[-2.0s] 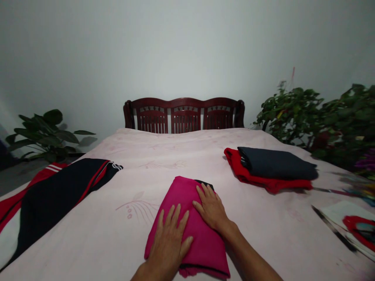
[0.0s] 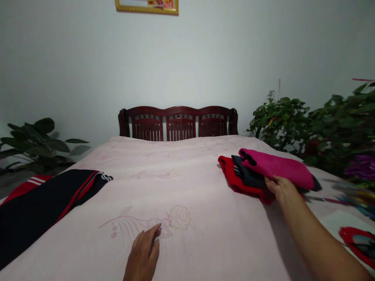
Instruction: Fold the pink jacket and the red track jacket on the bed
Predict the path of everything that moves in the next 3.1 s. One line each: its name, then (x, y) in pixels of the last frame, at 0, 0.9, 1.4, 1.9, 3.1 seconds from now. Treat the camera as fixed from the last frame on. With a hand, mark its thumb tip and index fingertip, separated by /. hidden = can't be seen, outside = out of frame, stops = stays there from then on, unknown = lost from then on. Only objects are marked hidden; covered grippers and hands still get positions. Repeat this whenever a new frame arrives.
red, navy and white track jacket: (38, 215) (38, 215) outside (15, 242) (139, 245)
left hand: (157, 239)/(161, 227) (84, 227)/(80, 214) (5, 248)/outside (90, 187)/(92, 186) (138, 193)/(137, 192)

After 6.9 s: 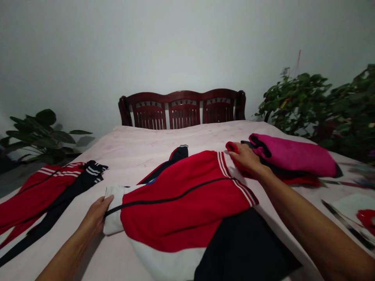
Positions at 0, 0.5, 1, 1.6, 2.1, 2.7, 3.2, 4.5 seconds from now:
red, navy and white track jacket: (185, 207) (186, 211) (188, 221) (183, 209) (186, 204) (182, 215) (182, 217) (176, 203)
right hand: (230, 153)/(230, 147) (237, 189)/(232, 185) (242, 193)/(241, 190) (214, 159)/(209, 157) (232, 184)/(234, 180) (254, 208)/(247, 205) (263, 273)/(247, 244) (243, 216)/(238, 212)

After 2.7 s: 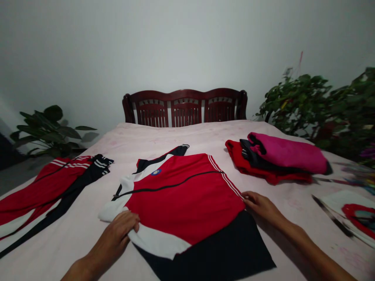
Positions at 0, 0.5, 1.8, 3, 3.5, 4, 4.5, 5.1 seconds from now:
red, navy and white track jacket: (183, 203) (183, 204) (178, 191) (176, 196) (175, 199) stops
left hand: (133, 229)/(135, 231) (134, 235)/(138, 232) (125, 208)/(128, 211) (125, 201)/(127, 200) (122, 214)/(124, 209) (110, 218)/(111, 217) (108, 230)/(110, 231) (134, 237)/(148, 220)
right hand: (247, 198)/(242, 197) (250, 248)/(239, 228) (237, 204)/(232, 201) (233, 192)/(227, 187) (214, 183)/(204, 170) (224, 176)/(214, 169) (241, 220)/(238, 217) (235, 198)/(235, 188)

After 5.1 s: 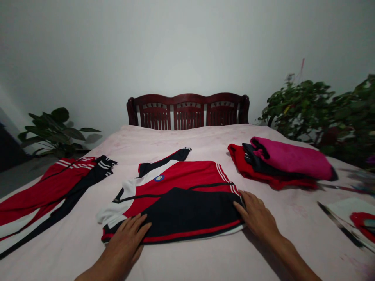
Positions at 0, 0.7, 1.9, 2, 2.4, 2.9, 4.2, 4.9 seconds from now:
red, navy and white track jacket: (177, 203) (181, 216) (183, 211) stops
right hand: (239, 202)/(239, 192) (245, 211)/(241, 209) (204, 186)/(203, 176) (204, 186)/(203, 176) (204, 186)/(203, 176) (204, 186)/(203, 176) (204, 186)/(203, 176) (206, 178)/(202, 174)

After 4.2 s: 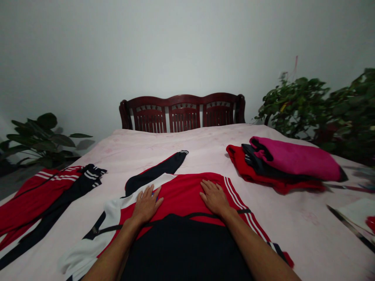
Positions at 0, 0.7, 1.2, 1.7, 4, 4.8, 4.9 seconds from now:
red, navy and white track jacket: (180, 224) (179, 224) (177, 223) (178, 225) (171, 229) (178, 238) (178, 238)
left hand: (162, 198)/(160, 187) (138, 185)/(135, 176) (138, 186)/(132, 184) unknown
right hand: (203, 193)/(201, 183) (205, 185)/(200, 180) (206, 178)/(202, 176) (226, 186)/(217, 186) (169, 162)/(171, 166) (211, 183)/(212, 193) (212, 186)/(215, 192)

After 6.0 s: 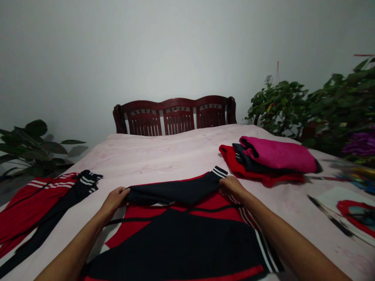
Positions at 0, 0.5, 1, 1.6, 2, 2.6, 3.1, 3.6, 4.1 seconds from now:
red, navy and white track jacket: (179, 226) (178, 228) (178, 227) (178, 230) (180, 231) (180, 233) stops
left hand: (131, 189)/(130, 194) (134, 195)/(132, 198) (134, 194)/(132, 195) (134, 191)/(132, 181) (155, 202)/(151, 190) (147, 204)/(148, 196) (168, 214)/(162, 217) (162, 218)/(162, 216) (162, 220)/(166, 215)
right hand: (214, 183)/(217, 184) (216, 181)/(214, 179) (225, 189)/(224, 190) (231, 186)/(230, 192) (210, 194)/(208, 184) (216, 192)/(214, 181) (214, 203)/(212, 190) (220, 201)/(211, 189) (219, 192)/(210, 188)

